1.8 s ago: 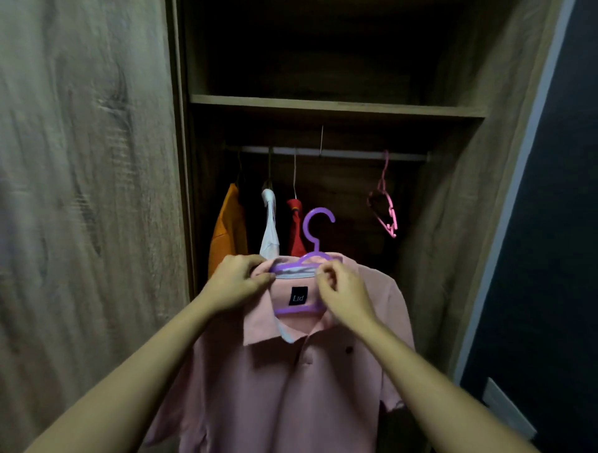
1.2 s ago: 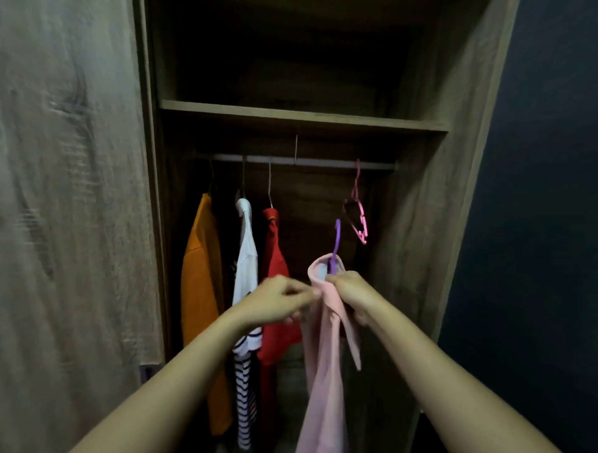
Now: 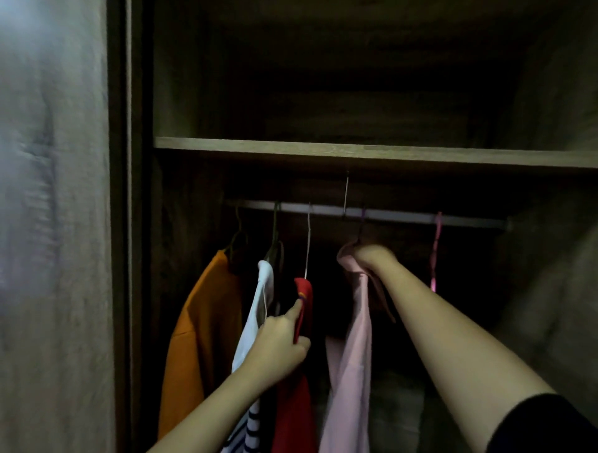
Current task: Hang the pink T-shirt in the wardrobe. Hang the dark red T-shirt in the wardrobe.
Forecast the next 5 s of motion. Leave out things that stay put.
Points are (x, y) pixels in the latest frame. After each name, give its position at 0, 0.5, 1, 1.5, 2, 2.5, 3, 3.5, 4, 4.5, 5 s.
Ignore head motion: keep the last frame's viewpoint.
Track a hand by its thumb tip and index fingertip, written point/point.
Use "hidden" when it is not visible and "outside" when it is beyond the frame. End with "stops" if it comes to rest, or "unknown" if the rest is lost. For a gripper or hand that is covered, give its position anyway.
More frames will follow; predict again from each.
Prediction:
pink polo shirt: (350, 374) (363, 428) outside stops
purple plastic hanger: (360, 241) (368, 232) hidden hidden hidden hidden hidden hidden (359, 247) stops
pink plastic hanger: (435, 257) (435, 257) (435, 257) (435, 257) (435, 257) (435, 257) (435, 257) (435, 257) (435, 257) (435, 257) (423, 276)
left hand: (303, 335)/(299, 290) (305, 318)/(292, 286) outside unknown
right hand: (354, 250)/(353, 254) (362, 255)/(367, 247) (14, 446)/(27, 435) outside outside outside outside outside outside (429, 441)/(417, 427) outside/(449, 442)

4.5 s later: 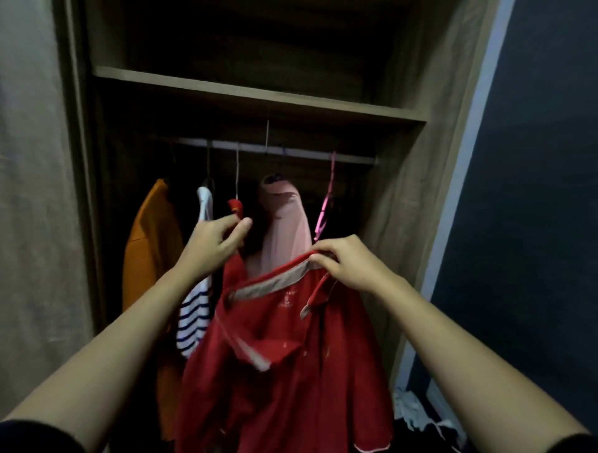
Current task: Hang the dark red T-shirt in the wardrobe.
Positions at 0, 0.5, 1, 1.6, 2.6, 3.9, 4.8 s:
dark red polo shirt: (294, 369) (342, 330) (338, 313) (328, 356) (271, 437) (296, 395) (252, 416)
pink plastic hanger: (325, 205) (332, 197) (334, 192) (310, 197) (191, 344) (285, 256) (284, 291)
left hand: (255, 215)/(248, 236) (333, 201)/(319, 193) (330, 198)/(325, 201) (312, 233)/(309, 245) (211, 336)/(194, 353) (201, 330)/(203, 323) (165, 325)/(180, 318)
right hand: (312, 258)/(307, 257) (331, 273)/(327, 271) (352, 282)/(345, 283) (341, 291)/(327, 290) (290, 318)/(271, 308) (319, 250)/(322, 233) (289, 283)/(295, 281)

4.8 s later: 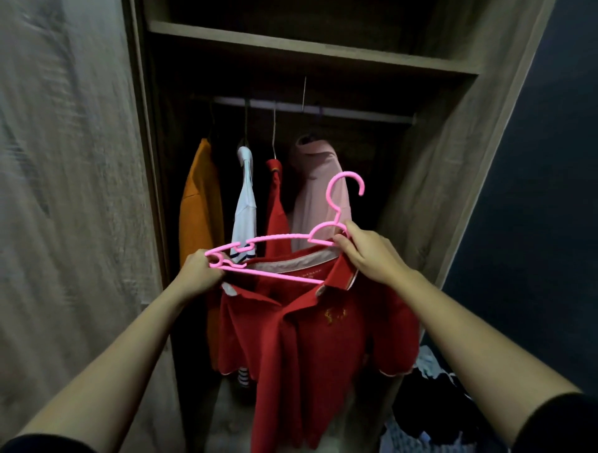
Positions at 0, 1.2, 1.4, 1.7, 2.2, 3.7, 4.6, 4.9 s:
pink polo shirt: (316, 201) (316, 201) (316, 201) (316, 201) (316, 201) (316, 201) (316, 201) (352, 238)
dark red polo shirt: (313, 341) (296, 343) (287, 338) (277, 336) (273, 333) (274, 332) (353, 336) (380, 314)
pink plastic hanger: (327, 245) (317, 226) (309, 224) (301, 226) (282, 210) (298, 220) (375, 218) (393, 207)
left hand: (222, 273)/(234, 267) (265, 229)/(245, 232) (261, 222)/(242, 227) (242, 197)/(229, 215) (242, 216)/(226, 211) (235, 229)/(221, 229) (334, 204)/(332, 207) (357, 185)/(334, 183)
right hand: (335, 236)/(338, 236) (331, 212)/(343, 225) (321, 211)/(330, 218) (313, 211)/(320, 215) (318, 205)/(312, 205) (281, 213)/(271, 224) (369, 221)/(372, 219) (391, 215)/(396, 215)

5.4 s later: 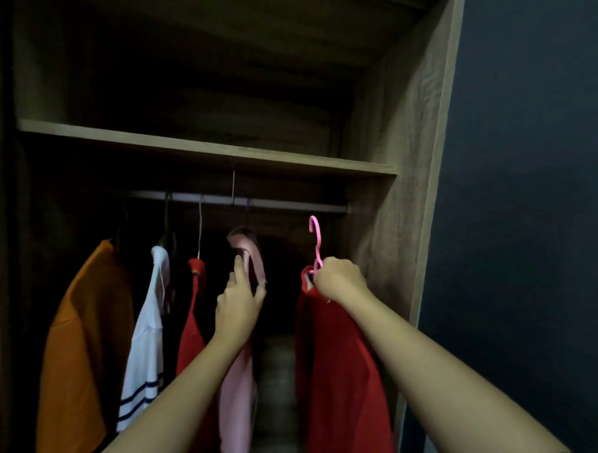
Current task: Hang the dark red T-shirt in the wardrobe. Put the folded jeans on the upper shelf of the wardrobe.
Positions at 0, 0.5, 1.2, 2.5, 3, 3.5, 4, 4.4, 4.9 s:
pink polo shirt: (238, 374) (262, 315) (273, 322) outside stops
dark red polo shirt: (338, 374) (315, 309) (317, 319) hidden hidden hidden hidden hidden hidden
pink plastic hanger: (319, 268) (303, 224) (295, 241) hidden hidden hidden hidden hidden hidden
left hand: (260, 284)/(237, 256) (263, 274)/(252, 243) (275, 276)/(258, 247) unknown
right hand: (318, 272)/(324, 268) (307, 226)/(305, 223) (309, 248)/(313, 245) outside unknown

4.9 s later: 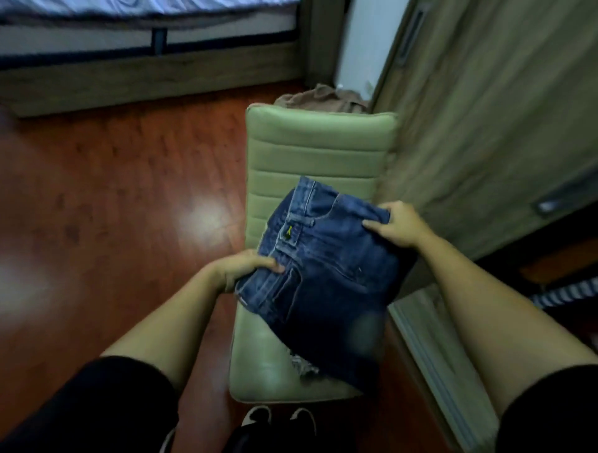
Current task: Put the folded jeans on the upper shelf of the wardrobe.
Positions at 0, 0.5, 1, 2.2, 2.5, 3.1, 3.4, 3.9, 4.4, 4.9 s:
blue jeans: (332, 285) (412, 224) (444, 185) outside outside outside outside outside outside outside
left hand: (283, 277)/(286, 273) (401, 63)/(380, 57) outside unknown
right hand: (362, 226)/(376, 233) outside outside unknown

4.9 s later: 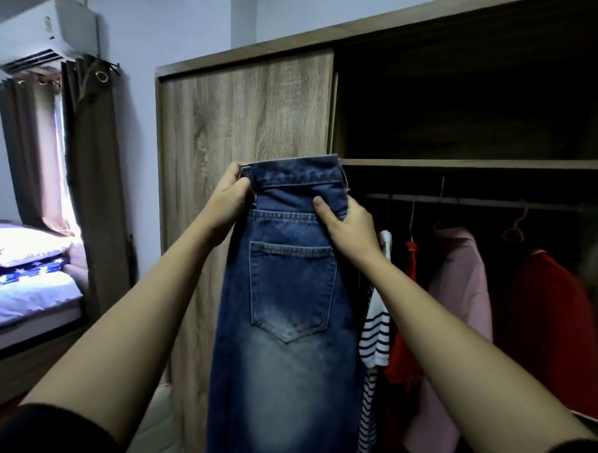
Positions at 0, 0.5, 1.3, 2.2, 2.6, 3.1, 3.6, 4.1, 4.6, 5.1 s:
blue jeans: (285, 336) (325, 340) (321, 322) (276, 328) (299, 352) (288, 363) (305, 376) (298, 362) (289, 355) (301, 350)
left hand: (254, 186)/(264, 177) (310, 151)/(300, 149) (292, 132)/(289, 135) (251, 244)/(254, 223) (262, 273)/(266, 270) (271, 257)/(273, 264) (256, 307)/(258, 297) (255, 253)/(261, 257) (232, 240)/(238, 252) (264, 262)/(250, 240)
right hand: (316, 197)/(320, 199) (354, 176)/(359, 173) (360, 293)/(365, 270) (307, 200)/(318, 192) (344, 207)/(337, 229) (349, 294)/(343, 297) (343, 295)/(353, 270) (360, 287)/(372, 266) (360, 252)/(365, 255) (369, 237)/(378, 229)

